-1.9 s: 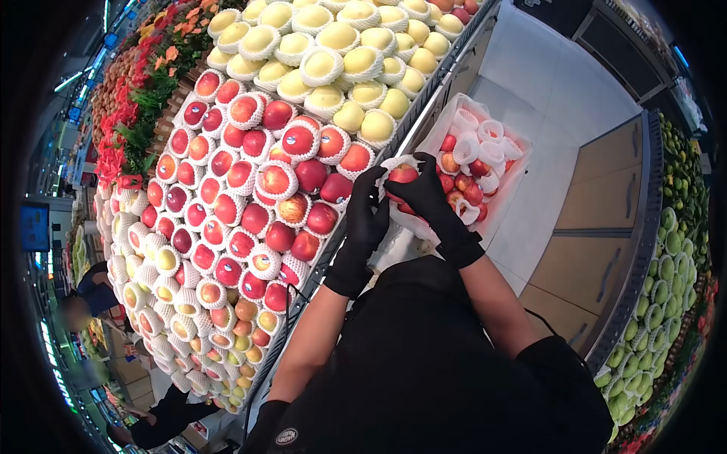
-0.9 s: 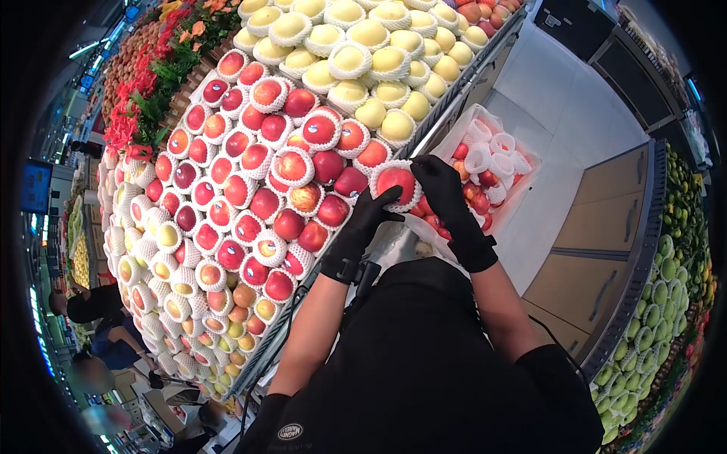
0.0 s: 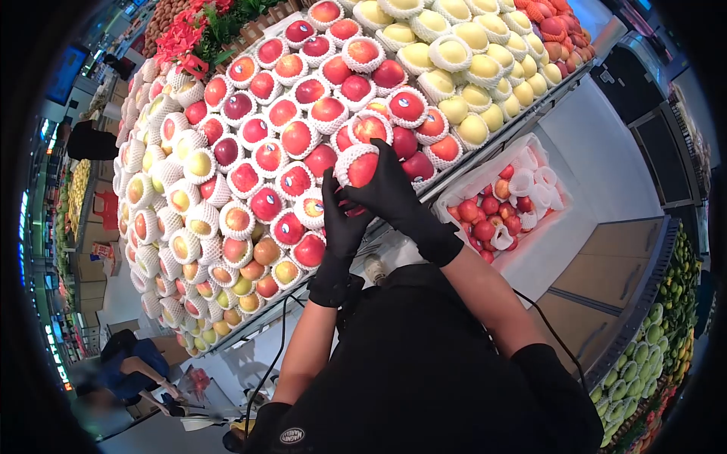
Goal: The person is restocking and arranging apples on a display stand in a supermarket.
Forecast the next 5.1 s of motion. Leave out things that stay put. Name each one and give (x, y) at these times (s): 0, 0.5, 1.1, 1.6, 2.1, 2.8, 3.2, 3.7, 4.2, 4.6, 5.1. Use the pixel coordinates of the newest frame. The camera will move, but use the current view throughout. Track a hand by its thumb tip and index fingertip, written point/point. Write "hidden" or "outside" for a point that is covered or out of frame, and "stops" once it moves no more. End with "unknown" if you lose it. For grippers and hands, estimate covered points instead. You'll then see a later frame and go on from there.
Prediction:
red apple: (361, 168) (338, 160) stops
white foam net: (348, 160) (327, 150) (345, 152) stops
red apple: hidden hidden hidden hidden hidden (503, 198) (489, 188) (445, 182) (356, 190) (307, 201) (306, 184)
white foam net: (501, 236) (501, 236) (505, 233) (507, 232) (486, 204) (480, 186) (483, 174) (436, 173) (338, 187) (322, 193) (320, 178)
left hand: (375, 207)/(332, 170) (353, 174)/(316, 152) (394, 163)/(375, 133) (480, 219)/(478, 193) (470, 208)/(465, 199) (469, 189)/(466, 178) (474, 185)/(472, 169) (451, 188)/(438, 163) (359, 200)/(336, 175) (326, 223)/(291, 181) (321, 204)/(291, 166)
right hand: (345, 191)/(374, 142) (380, 181)/(381, 157) (492, 238)/(494, 236) (503, 224)/(510, 220) (487, 225)/(497, 215) (499, 210)/(511, 186) (480, 201)/(500, 170) (469, 178)/(464, 178) (361, 223)/(358, 168) (325, 219)/(319, 179) (382, 196)/(379, 172)

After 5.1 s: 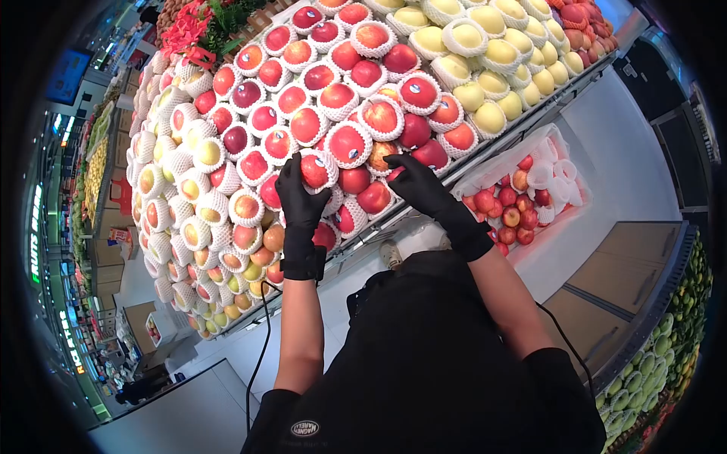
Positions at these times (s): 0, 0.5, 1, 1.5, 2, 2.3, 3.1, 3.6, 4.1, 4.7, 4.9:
red apple: hidden hidden (531, 214) (544, 172) (539, 174) (523, 175) (483, 170) (459, 173) (426, 174) (388, 161) (348, 166)
white foam net: hidden (540, 176) (540, 176) (549, 169) (510, 166) (486, 164) (456, 169) (438, 158) (441, 163) (405, 144) (362, 145)
left hand: (329, 191)/(299, 153) (372, 166)/(352, 139) (468, 187)/(470, 165) (484, 191)/(485, 167) (500, 182)/(491, 162) (497, 179)/(487, 160) (466, 170)/(459, 146) (451, 172)/(452, 147) (431, 184)/(413, 145) (403, 190)/(368, 138) (375, 187)/(326, 134)
right hand: (391, 184)/(389, 159) (471, 190)/(471, 191) (522, 219)/(539, 219) (535, 178)/(554, 172) (528, 181)/(536, 165) (512, 188)/(519, 163) (472, 173)/(485, 155) (479, 177)/(475, 163) (458, 173)/(456, 164) (389, 158)/(404, 134) (349, 167)/(357, 132)

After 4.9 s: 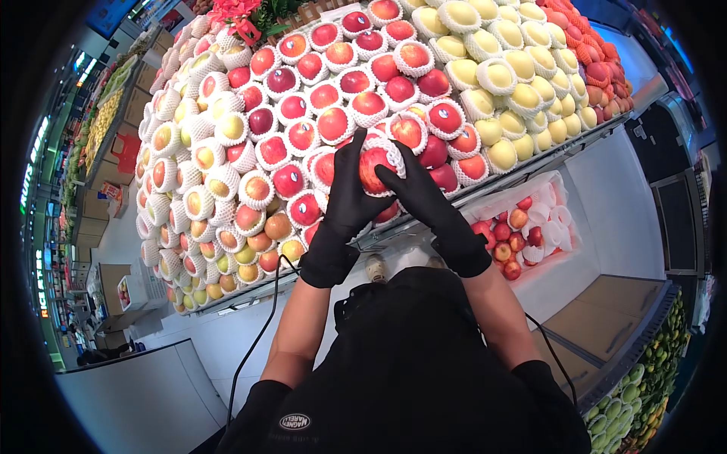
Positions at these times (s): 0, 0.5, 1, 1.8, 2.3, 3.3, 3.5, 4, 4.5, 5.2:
red apple: (377, 169) (296, 189) (300, 192) (304, 187) (302, 193) stops
white foam net: (391, 153) (309, 181) (312, 185) (315, 186) (314, 194) stops
red apple: hidden hidden hidden hidden hidden (481, 234) (492, 228) (484, 226) (481, 223) (505, 243)
white foam net: hidden hidden hidden (536, 249) (523, 216) (451, 218) (457, 218) (478, 205) (481, 210) (509, 234)
left hand: (396, 194)/(364, 134) (315, 200)/(287, 168) (326, 211)/(286, 171) (335, 193)/(308, 162) (474, 203)/(476, 178) (449, 212)/(452, 202) (461, 212)/(460, 203) (483, 210)/(478, 197) (494, 221)/(486, 216) (517, 247)/(512, 227)
right hand: (379, 170)/(389, 140) (397, 176)/(399, 160) (437, 190)/(438, 179) (528, 250)/(542, 246) (533, 223)/(528, 224) (474, 239)/(487, 234) (492, 234)/(493, 225) (489, 230)/(495, 208) (488, 230)/(488, 220) (519, 251)/(518, 248)

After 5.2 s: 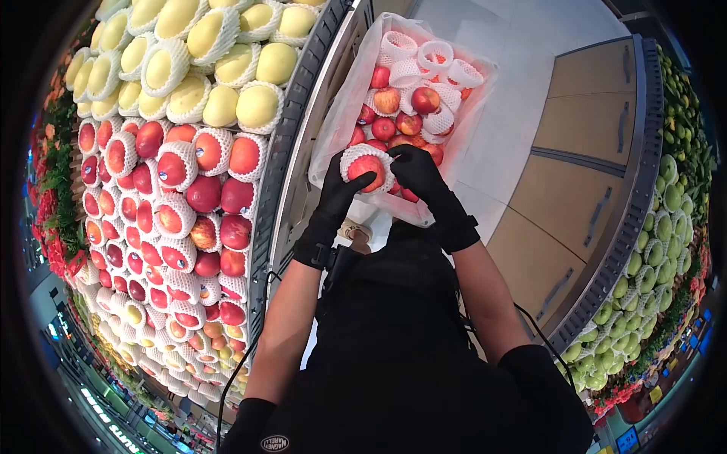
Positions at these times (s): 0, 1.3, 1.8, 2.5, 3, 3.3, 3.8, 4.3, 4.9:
red apple: (365, 171) (389, 168) stops
white foam net: (363, 155) (395, 160) stops
dark red apple: (426, 100) (426, 100) (423, 102) (446, 118) (423, 113) (404, 118) (403, 116) (399, 112) (379, 122)
white foam net: (406, 75) (406, 75) (406, 75) (401, 72) (389, 96) (379, 105) (375, 110) (369, 101) (384, 146)
left hand: (371, 176)/(355, 149) (377, 160)/(362, 146) (379, 134)/(372, 124) (398, 69)/(388, 67) (391, 101)/(377, 103) (381, 107)/(376, 105) (375, 106)/(385, 104) (367, 98)/(368, 94) (376, 128)/(371, 106)
right hand: (388, 167)/(389, 158) (402, 137)/(415, 124) (424, 116)/(432, 91) (440, 127)/(455, 110) (420, 118)/(434, 99) (393, 128)/(412, 102) (390, 126)/(411, 101) (378, 130)/(405, 93) (404, 127)/(404, 116)

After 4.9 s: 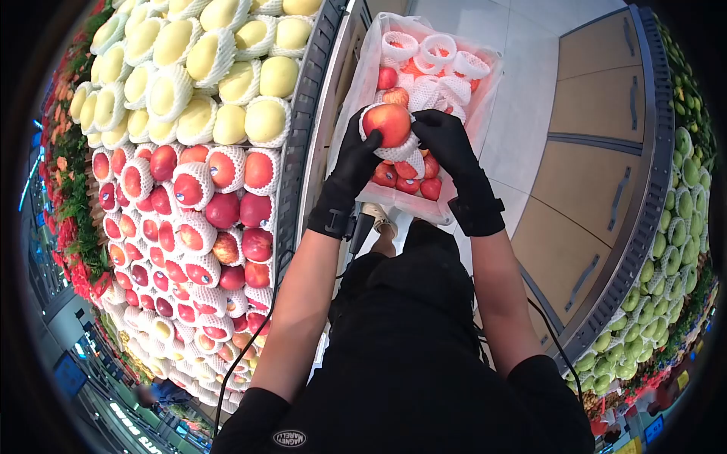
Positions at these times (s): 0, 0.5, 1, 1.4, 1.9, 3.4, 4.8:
dark red apple: (387, 124) (388, 145) (393, 155) (382, 158) (374, 153) hidden hidden
white foam net: (395, 148) (388, 130) (381, 145) (382, 147) (379, 149) hidden (381, 156)
yellow-red apple: (396, 98) (396, 98) (396, 98) (396, 98) (395, 93) (419, 108) (379, 114)
white foam net: hidden hidden hidden hidden hidden (411, 91) (384, 91)
left hand: (385, 131)/(378, 109) (395, 153)/(378, 130) (388, 147)/(375, 133) (387, 155)/(371, 144) (378, 144)/(363, 134) (408, 120)/(403, 87) (387, 121)/(380, 116)
right hand: (413, 127)/(412, 116) (409, 140)/(410, 131) (397, 134)/(393, 132) (393, 117)/(402, 104) (388, 105)/(405, 88) (414, 104)/(417, 106) (381, 88)/(388, 67)

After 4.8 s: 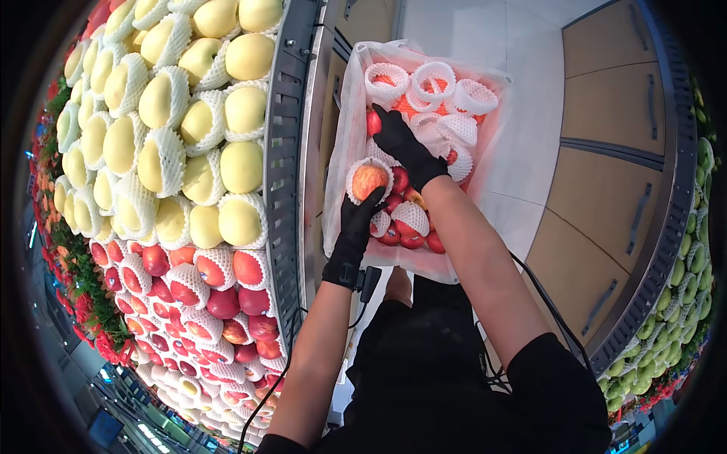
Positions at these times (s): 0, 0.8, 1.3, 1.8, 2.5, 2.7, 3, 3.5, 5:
yellow-red apple: (369, 182) (412, 177) (409, 184) stops
white foam net: (369, 165) (401, 168) (410, 195) stops
red apple with yellow patch: (374, 121) (426, 151) (433, 165) (411, 159) (404, 171) (394, 182) (385, 185) (388, 148) (386, 150)
white foam net: (385, 82) (385, 82) (387, 80) (397, 125) (387, 154) (389, 158) (385, 163) (398, 136) (396, 138)
white foam net: (457, 161) (457, 161) (457, 161) (457, 161) (457, 161) (457, 161) (457, 161) (451, 163) (375, 174)
left hand: (379, 190)/(372, 178) (421, 189)/(413, 169) (394, 98)/(384, 74) (391, 140)/(386, 118) (389, 175)/(389, 166) (383, 182)/(389, 173) (384, 185)/(381, 170) (395, 144)/(387, 138) (372, 179)/(365, 172)
right hand: (372, 135)/(377, 106) (420, 154)/(428, 143) (420, 179)/(440, 157) (413, 161)/(426, 127) (385, 190)/(414, 143) (385, 202)/(409, 158) (399, 195)/(408, 168) (456, 174)/(461, 149) (438, 171)/(464, 153)

